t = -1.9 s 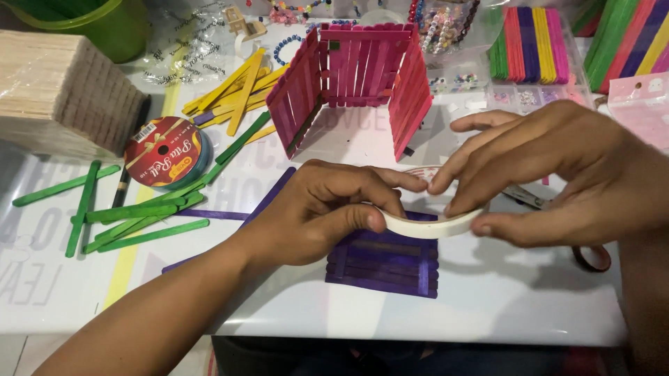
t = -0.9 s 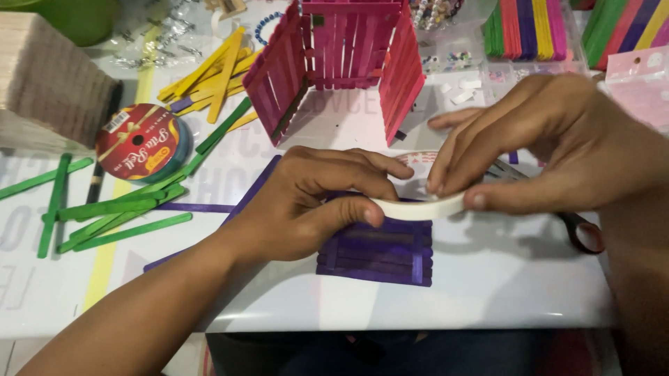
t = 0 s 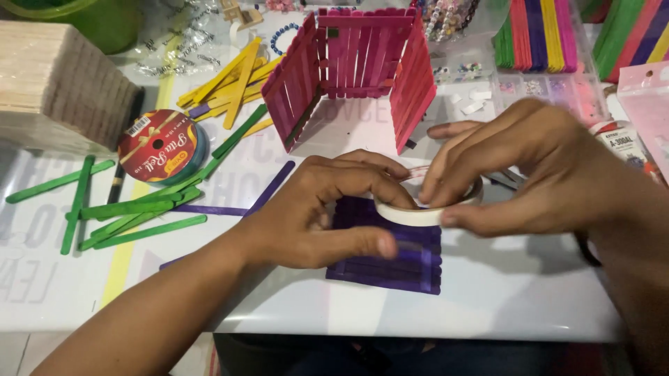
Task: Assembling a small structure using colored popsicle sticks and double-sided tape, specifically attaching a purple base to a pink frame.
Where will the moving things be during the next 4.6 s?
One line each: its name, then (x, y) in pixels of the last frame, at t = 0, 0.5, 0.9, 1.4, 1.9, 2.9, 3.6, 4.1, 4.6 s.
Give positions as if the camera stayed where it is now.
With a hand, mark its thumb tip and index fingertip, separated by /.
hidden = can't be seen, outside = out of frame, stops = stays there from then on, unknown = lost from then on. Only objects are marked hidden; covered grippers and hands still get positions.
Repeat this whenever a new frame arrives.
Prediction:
white double-sided tape roll: (426, 197) (416, 187) (418, 197) (411, 196) (418, 191) (410, 196) (415, 200) (417, 192) (412, 192)
left hand: (398, 242)/(409, 217) (393, 220)/(399, 203) (394, 224)/(399, 217) (400, 243)/(407, 219) (396, 235)/(408, 212) (400, 251)/(408, 215) (389, 218)/(401, 214) (391, 206)/(396, 207) (390, 204)/(396, 208)
right hand: (442, 229)/(441, 213) (438, 208)/(432, 193) (448, 215)/(445, 200) (434, 224)/(433, 213) (432, 219)/(432, 205) (420, 222)/(424, 207) (432, 225)/(423, 207) (416, 220)/(413, 201) (422, 220)/(423, 201)

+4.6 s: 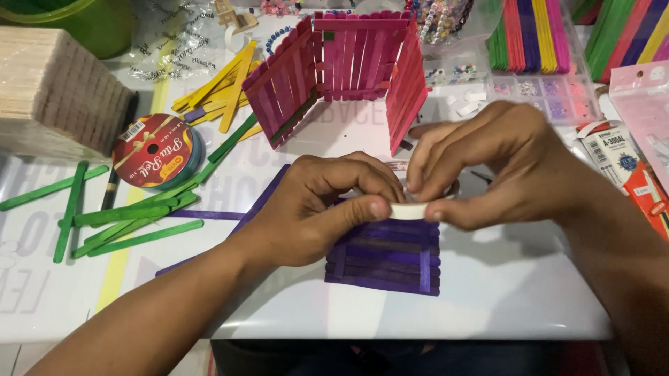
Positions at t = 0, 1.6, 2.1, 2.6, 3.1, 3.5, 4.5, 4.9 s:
white double-sided tape roll: (410, 193) (456, 140) (451, 156) (445, 172) (487, 168) (450, 154) (495, 135) (489, 126)
left hand: (388, 206)/(394, 210) outside unknown
right hand: (420, 221)/(421, 203) (486, 163)/(478, 141) (485, 175)/(475, 152) (480, 187)/(467, 166) (481, 196)/(473, 168) (473, 193)/(462, 172) (538, 160)/(512, 170) (528, 146)/(512, 160)

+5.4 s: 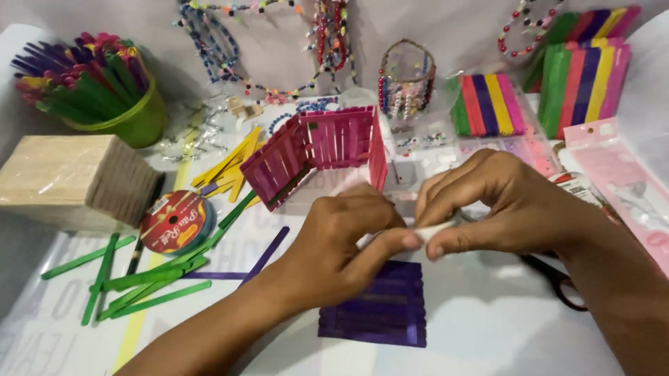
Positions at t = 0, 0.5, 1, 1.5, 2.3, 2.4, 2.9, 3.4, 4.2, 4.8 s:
white double-sided tape roll: (420, 217) (407, 224) (395, 226) (404, 237) (383, 221) (390, 227) (355, 238) (352, 227) (353, 223) (354, 216)
left hand: (420, 241)/(395, 238) (392, 241)/(391, 257) (400, 250)/(390, 258) (404, 262)/(396, 271) (380, 226)/(391, 241) (393, 245)/(404, 248) (423, 281)/(378, 267) (415, 269)/(377, 260) (415, 265)/(374, 255) (414, 266)/(380, 248)
right hand: (434, 262)/(419, 246) (423, 262)/(411, 246) (413, 247)/(409, 244) (404, 274)/(426, 268) (399, 231)/(393, 222) (400, 223)/(400, 216) (396, 243)/(376, 219) (403, 242)/(372, 217) (391, 228)/(382, 221) (392, 223)/(398, 216)

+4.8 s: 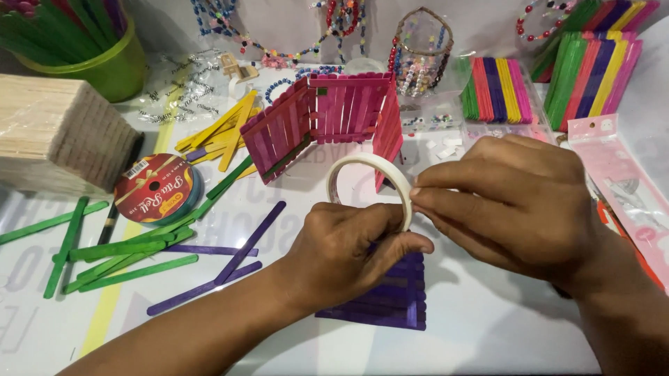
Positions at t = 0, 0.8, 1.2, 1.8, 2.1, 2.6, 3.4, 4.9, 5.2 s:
white double-sided tape roll: (369, 195) (371, 196) (392, 209) (427, 240) (429, 256) (417, 260) (419, 293) (412, 276) (417, 291)
black and red scissors: hidden (553, 272) (553, 272) (553, 272) (553, 272) (553, 272) (553, 272) (575, 239) (556, 296)
left hand: (428, 251)/(392, 231) (426, 244)/(391, 235) (433, 254)/(403, 244) (449, 270)/(410, 243) (449, 285)/(437, 223) (446, 273)/(442, 220) (449, 303)/(451, 199) (442, 299)/(449, 190) (445, 323)/(462, 214)
right hand: (416, 204)/(422, 197) (448, 202)/(451, 198) (428, 214)/(433, 212) (438, 254)/(466, 249) (443, 236)/(457, 235) (462, 208)/(467, 213) (559, 191)/(562, 159) (607, 287)/(597, 231) (593, 367)/(546, 288)

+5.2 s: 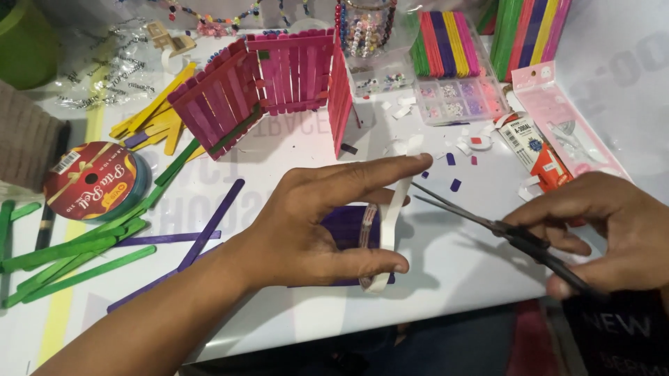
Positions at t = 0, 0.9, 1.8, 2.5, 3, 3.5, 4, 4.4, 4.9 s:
black and red scissors: (506, 232) (497, 227) (493, 234) (491, 207) (502, 231) stops
short white tape strip: hidden hidden (429, 166) (423, 164) (425, 170) (420, 171) (417, 162) (415, 168) (453, 159)
left hand: (406, 271)/(413, 163) (406, 286)/(428, 181) (410, 282)/(430, 179) (414, 271)/(426, 165) (413, 258)/(429, 175) (412, 258)/(424, 173) (412, 254)/(421, 169) (417, 265)/(429, 192) (410, 309)/(434, 187)
right hand: (541, 291)/(500, 229) (533, 276)/(491, 219) (528, 281)/(486, 229) (515, 235)/(504, 208) (480, 216)/(476, 170) (407, 204)/(431, 211) (427, 192)/(424, 167) (431, 194)/(430, 185) (459, 216)/(450, 180)

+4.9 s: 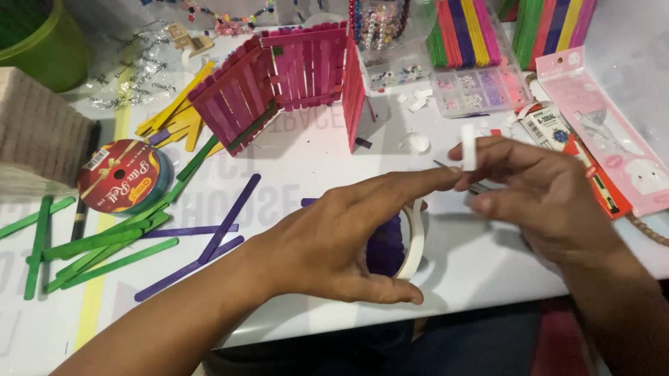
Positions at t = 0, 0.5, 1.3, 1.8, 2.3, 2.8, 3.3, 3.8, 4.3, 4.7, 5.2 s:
white double-sided tape roll: (395, 240) (301, 199) (258, 217) stops
purple popsicle stick panel: (371, 240) (357, 240) (374, 259) (360, 266) (348, 230) (350, 214) (344, 217) (348, 218) (352, 218) stops
short white tape strip: (468, 149) (381, 202) (408, 216) (419, 213) (399, 213) (393, 217) (388, 215) stops
left hand: (421, 299)/(446, 176) (330, 238)/(349, 81) (381, 270)/(334, 243) (349, 275)/(354, 248) (376, 263)/(358, 227) (378, 261)/(368, 208) (377, 267)/(375, 212) (376, 269)/(376, 214) (373, 266)/(377, 217) (374, 265)/(379, 214) (374, 262)/(377, 210)
right hand: (474, 207)/(465, 171) (391, 284)/(395, 214) (409, 317)/(419, 233) (433, 220)/(447, 229) (409, 213)/(434, 224) (406, 218)/(430, 227) (406, 220)/(438, 206) (401, 218)/(440, 213) (410, 223)/(435, 216) stops

